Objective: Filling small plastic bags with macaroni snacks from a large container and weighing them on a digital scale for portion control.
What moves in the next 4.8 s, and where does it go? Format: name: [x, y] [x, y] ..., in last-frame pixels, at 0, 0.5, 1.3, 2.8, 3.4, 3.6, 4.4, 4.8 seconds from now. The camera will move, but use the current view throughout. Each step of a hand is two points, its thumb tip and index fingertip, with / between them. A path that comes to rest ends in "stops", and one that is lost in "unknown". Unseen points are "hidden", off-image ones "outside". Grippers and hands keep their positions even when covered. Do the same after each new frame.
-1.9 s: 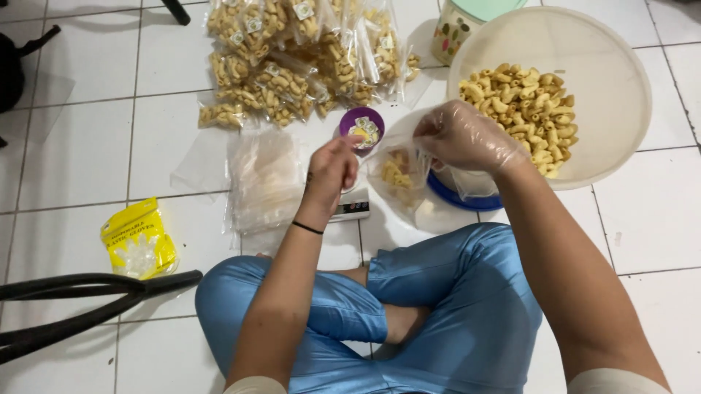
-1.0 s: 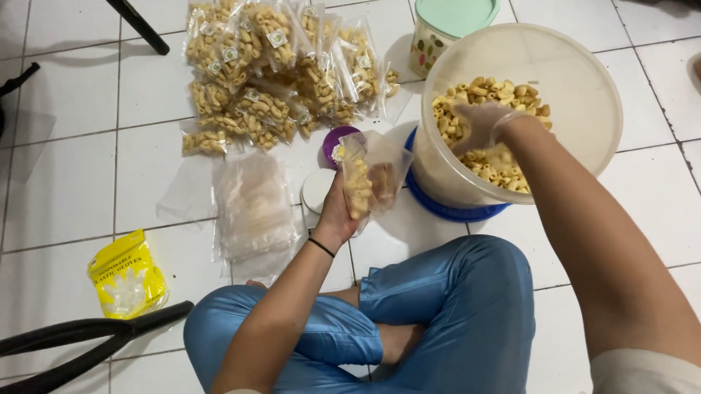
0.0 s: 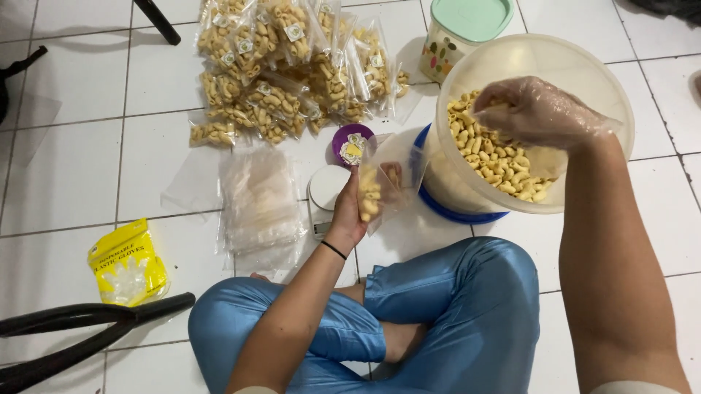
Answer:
handful of macaroni: hidden hidden hidden hidden [406, 154] [392, 171] hidden hidden
right hand: [480, 122]/[477, 113] [392, 175]/[378, 143] [467, 116]/[466, 99] [471, 138]/[467, 122] [411, 175]/[391, 156] [409, 188]/[391, 159] [454, 156]/[455, 111] [455, 180]/[457, 149]

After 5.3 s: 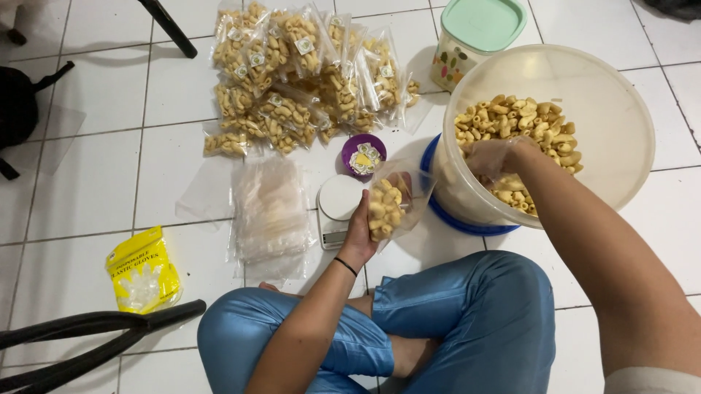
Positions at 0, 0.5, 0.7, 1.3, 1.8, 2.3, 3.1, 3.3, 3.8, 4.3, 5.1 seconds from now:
small clear plastic bag of macaroni: [392, 202] [394, 205] [399, 204] [415, 196] [423, 201] [419, 197] [412, 192] [390, 191] [316, 181] [337, 178] [323, 172]
handful of macaroni: hidden hidden hidden [514, 110] [469, 143] [463, 142] hidden hidden hidden hidden hidden
left hand: [363, 191]/[384, 192] [365, 191]/[389, 195] [371, 189]/[395, 197] [390, 182]/[413, 184] [398, 176]/[422, 183] [389, 177]/[415, 179] [378, 179]/[406, 177] [361, 169]/[391, 170] [282, 175]/[312, 169] [297, 175]/[324, 170] [285, 169]/[313, 161]
right hand: [454, 174]/[455, 176] [452, 176]/[449, 167] [477, 192]/[472, 183] [497, 142]/[484, 125] [459, 178]/[442, 157] [450, 177]/[430, 149] [454, 196]/[416, 161] [430, 178]/[393, 144] [378, 214]/[380, 206] [383, 214]/[385, 218] [383, 225]/[371, 211]

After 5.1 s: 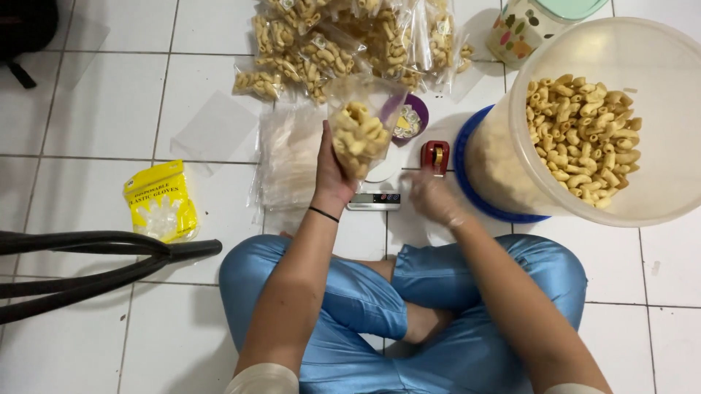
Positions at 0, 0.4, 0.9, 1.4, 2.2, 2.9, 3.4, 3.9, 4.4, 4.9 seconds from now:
small clear plastic bag of macaroni: [363, 130] [362, 132] [367, 139] [386, 161] [383, 184] [422, 148] [387, 151] [376, 143] stops
left hand: [324, 121]/[353, 118] [324, 122]/[351, 119] [330, 129]/[357, 129] [354, 148]/[359, 157] [363, 158]/[372, 164] [360, 152]/[362, 155] [365, 153]/[351, 150] [363, 154]/[351, 150] [358, 155]/[354, 156] [358, 163]/[355, 162]
right hand: [415, 195]/[405, 179] [401, 212]/[384, 199] [398, 215]/[380, 192] [400, 169]/[406, 143] [394, 181]/[395, 167] [456, 132]/[449, 136] [410, 126]/[404, 127] [403, 115]/[404, 103] [420, 207]/[423, 200] [412, 200]/[410, 190]

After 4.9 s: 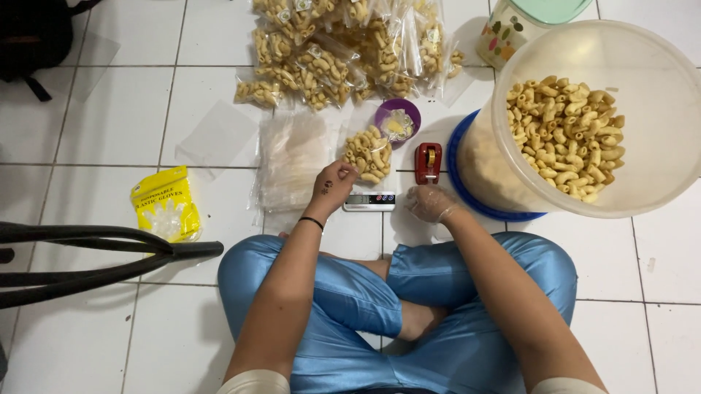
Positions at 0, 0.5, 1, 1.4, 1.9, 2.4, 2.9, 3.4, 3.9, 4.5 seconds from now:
small clear plastic bag of macaroni: [369, 150] [367, 153] [368, 155] [370, 154] [424, 151] [558, 163] [550, 165] [565, 175] [555, 180] [439, 176]
left hand: [356, 172]/[354, 172] [364, 181]/[359, 178] [362, 176]/[354, 174] [365, 182]/[355, 174] [426, 168]/[399, 130] [573, 149]/[537, 127] [566, 138]/[535, 138] [593, 153]/[548, 148] [575, 151]/[550, 148] [405, 147]/[423, 153]
right hand: [411, 208]/[408, 199] [386, 143]/[398, 150] [392, 140]/[395, 151] [385, 147]/[388, 146] [466, 140]/[463, 141] [596, 158]/[610, 133] [593, 165]/[593, 162] [619, 154]/[609, 171] [639, 155]/[626, 153] [473, 172]/[482, 146]

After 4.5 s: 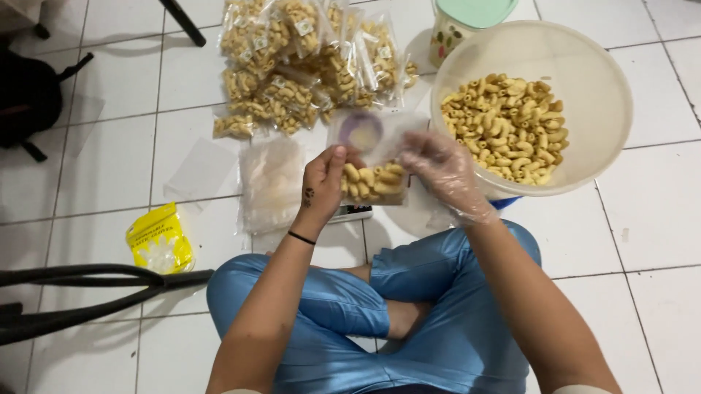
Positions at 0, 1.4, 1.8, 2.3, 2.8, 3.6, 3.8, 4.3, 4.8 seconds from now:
small clear plastic bag of macaroni: [373, 170] [337, 172] [335, 169] [334, 171] [339, 172] [461, 137] [492, 137] [506, 146] [497, 147]
left hand: [339, 148]/[359, 152] [307, 171]/[307, 171] [314, 177]/[315, 178] [317, 179]/[318, 179] [325, 185]/[315, 185] [444, 140]/[435, 124] [495, 137]/[466, 113] [499, 128]/[473, 132] [497, 124]/[470, 128]
right hand: [399, 161]/[404, 138] [372, 182]/[373, 174] [379, 216]/[377, 210] [377, 211]/[374, 204] [352, 153]/[361, 157] [489, 112]/[490, 105] [514, 142]/[518, 112] [531, 148]/[533, 159] [531, 152]/[532, 153]

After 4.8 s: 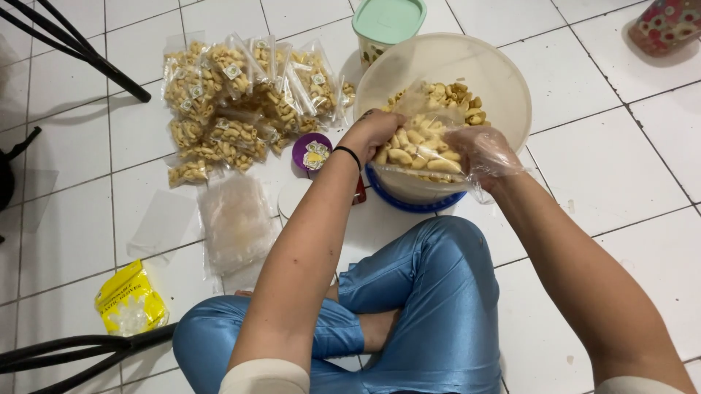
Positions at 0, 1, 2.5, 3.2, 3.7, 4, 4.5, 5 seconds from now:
small clear plastic bag of macaroni: [422, 140] [416, 141] [290, 190] [289, 191] [289, 191] [289, 192] [288, 183] [345, 144]
left hand: [410, 120]/[394, 127] [391, 118]/[394, 127] [255, 196]/[263, 200] [262, 203]/[266, 207] [263, 204]/[268, 206] [268, 205]/[271, 206] [268, 198]/[256, 196] [347, 156]/[341, 137]
right hand: [453, 139]/[456, 140] [430, 125]/[438, 118] [299, 171]/[301, 166] [330, 223]/[332, 221] [334, 212]/[334, 209] [315, 186]/[330, 171] [306, 172]/[310, 175] [368, 116]/[371, 118]

